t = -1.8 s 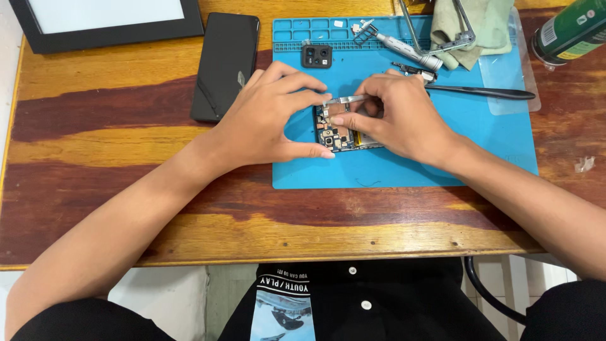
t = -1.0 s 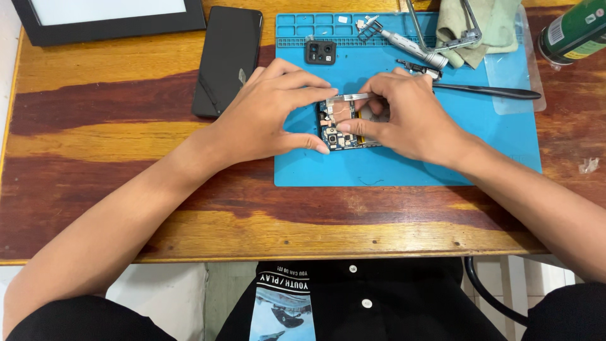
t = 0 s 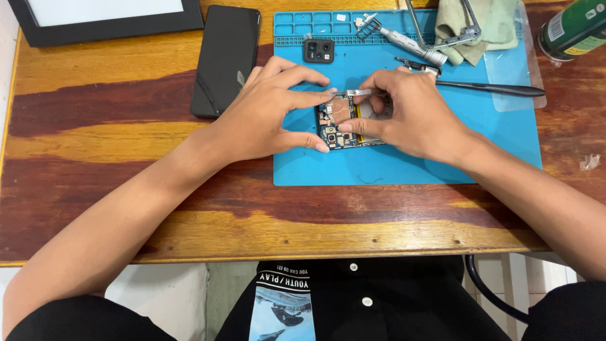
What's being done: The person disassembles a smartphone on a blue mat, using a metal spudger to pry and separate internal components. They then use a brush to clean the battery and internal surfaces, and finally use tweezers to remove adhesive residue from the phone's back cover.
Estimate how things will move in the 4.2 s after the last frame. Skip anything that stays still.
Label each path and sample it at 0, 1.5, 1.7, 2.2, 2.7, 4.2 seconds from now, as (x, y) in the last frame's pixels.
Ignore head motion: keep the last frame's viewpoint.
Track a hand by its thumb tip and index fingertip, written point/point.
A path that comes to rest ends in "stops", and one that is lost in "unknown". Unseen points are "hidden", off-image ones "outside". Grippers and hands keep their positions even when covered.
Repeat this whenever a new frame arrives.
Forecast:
metal spudger: (369, 92) (367, 115) (369, 112) (366, 117) (369, 112) (373, 102)
right hand: (346, 133)/(366, 103) (348, 147)/(371, 132) (349, 144)/(359, 121) (349, 139)/(362, 124) (351, 147)/(361, 111) (345, 125)/(364, 113)

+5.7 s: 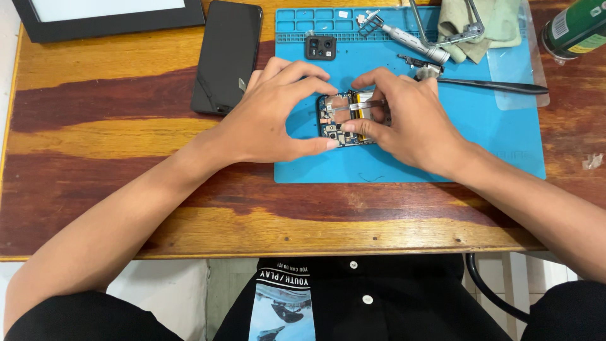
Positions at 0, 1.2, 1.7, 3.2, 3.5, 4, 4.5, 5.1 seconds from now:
metal spudger: (377, 103) (370, 112) (376, 110) (389, 135) (391, 138) (389, 142) (382, 156) (406, 112)
left hand: (327, 152)/(333, 99) (335, 154)/(340, 106) (335, 151)/(340, 111) (339, 163)/(343, 132) (339, 165)/(343, 129) (340, 163)/(346, 135) (339, 155)/(345, 137) (339, 154)/(346, 103)
right hand: (348, 131)/(357, 89) (355, 132)/(353, 107) (354, 131)/(356, 100) (388, 148)/(369, 127) (391, 158)/(372, 132) (379, 155)/(365, 138) (378, 153)/(365, 131) (400, 118)/(388, 95)

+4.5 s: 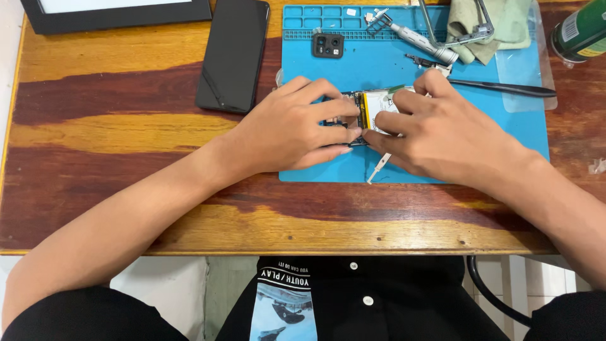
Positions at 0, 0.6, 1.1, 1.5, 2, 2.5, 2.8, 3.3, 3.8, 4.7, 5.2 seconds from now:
opened smartphone with exposed battery and circuit board: (377, 117) (381, 120) (376, 119) (378, 146) (379, 154) stops
metal spudger: (387, 156) (412, 113) (413, 126) (406, 153) (465, 144) (453, 123) (449, 114) (433, 113) (437, 107) (452, 99) (458, 58)
left hand: (344, 154)/(350, 136) (344, 153)/(353, 102) (331, 147)/(350, 105) (326, 142)/(345, 93) (346, 149)/(345, 103) (347, 147)/(342, 114) (348, 148)/(344, 112) (346, 148)/(343, 112) (345, 148)/(347, 109) (347, 143)/(361, 117) (347, 141)/(351, 125)
right hand: (383, 153)/(370, 131) (407, 118)/(395, 95) (388, 159)/(398, 86) (377, 182)/(414, 130) (425, 117)/(410, 119) (410, 118)/(403, 127) (393, 133)/(388, 123) (397, 139)/(382, 126) (394, 130)/(382, 117) (407, 130)/(390, 122) (421, 53)/(396, 60)

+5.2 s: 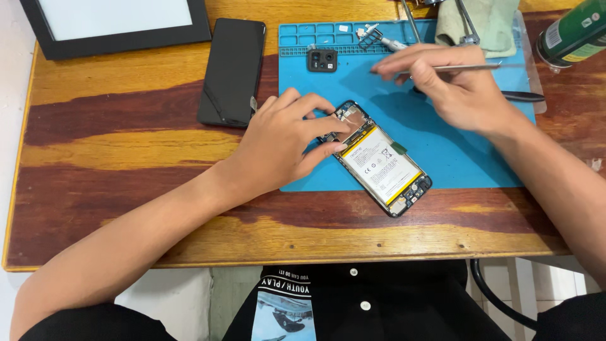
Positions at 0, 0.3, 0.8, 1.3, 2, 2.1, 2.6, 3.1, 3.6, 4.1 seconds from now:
opened smartphone with exposed battery and circuit board: (374, 159) (374, 165) (374, 163) (374, 166) (379, 157) (380, 151) (379, 148) (373, 148) (379, 149) (387, 149)
metal spudger: (441, 69) (426, 129) (392, 165) (389, 159) (375, 145) (373, 130) (382, 151) (376, 152) (396, 142) (394, 137)
left hand: (338, 150)/(342, 135) (329, 137)/(343, 127) (320, 151)/(341, 142) (323, 148)/(339, 141) (330, 176)/(348, 105) (331, 178)/(345, 108) (339, 194)/(341, 158) (337, 192)/(338, 154) (342, 193)/(343, 154) (343, 189)/(352, 151)
right hand: (406, 65)/(383, 72) (391, 103)/(380, 94) (365, 198)/(359, 146) (368, 191)/(358, 142) (387, 191)/(363, 129) (396, 184)/(360, 124) (395, 197)/(358, 153) (377, 189)/(361, 147) (398, 170)/(395, 138) (388, 169)/(374, 120)

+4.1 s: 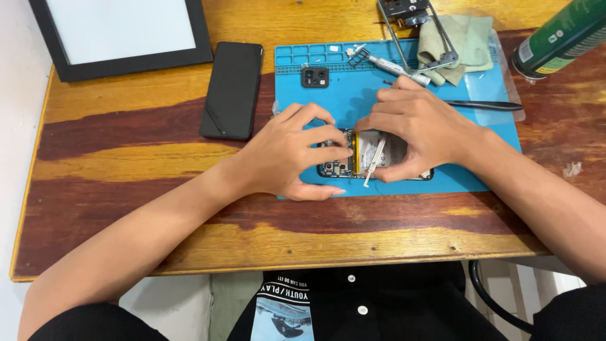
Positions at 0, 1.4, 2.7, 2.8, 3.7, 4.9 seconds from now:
metal spudger: (382, 144) (362, 147) stops
left hand: (335, 193)/(342, 157) (335, 163)/(314, 132) (335, 155)/(315, 131) stops
right hand: (378, 174)/(362, 129) (351, 184)/(336, 134) stops

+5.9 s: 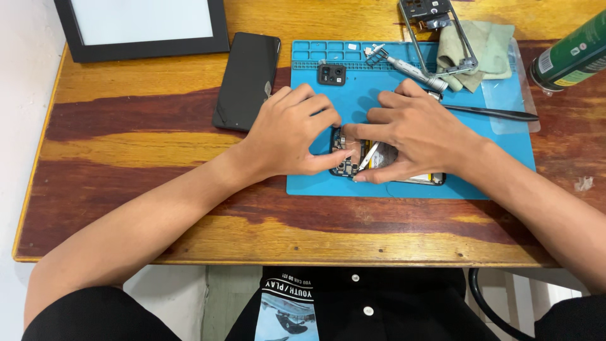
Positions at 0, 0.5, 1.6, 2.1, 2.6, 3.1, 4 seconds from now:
left hand: (348, 152)/(330, 126) (349, 153)/(331, 126) (348, 150)/(335, 134) (351, 172)/(351, 144) (347, 169)/(353, 146) (346, 166)/(348, 139) (345, 170)/(348, 135)
right hand: (361, 180)/(351, 131) (362, 181)/(350, 130) (368, 175)/(371, 136) (369, 174)/(372, 141) (368, 175)/(372, 142) (368, 180)/(372, 140) (362, 179)/(367, 133)

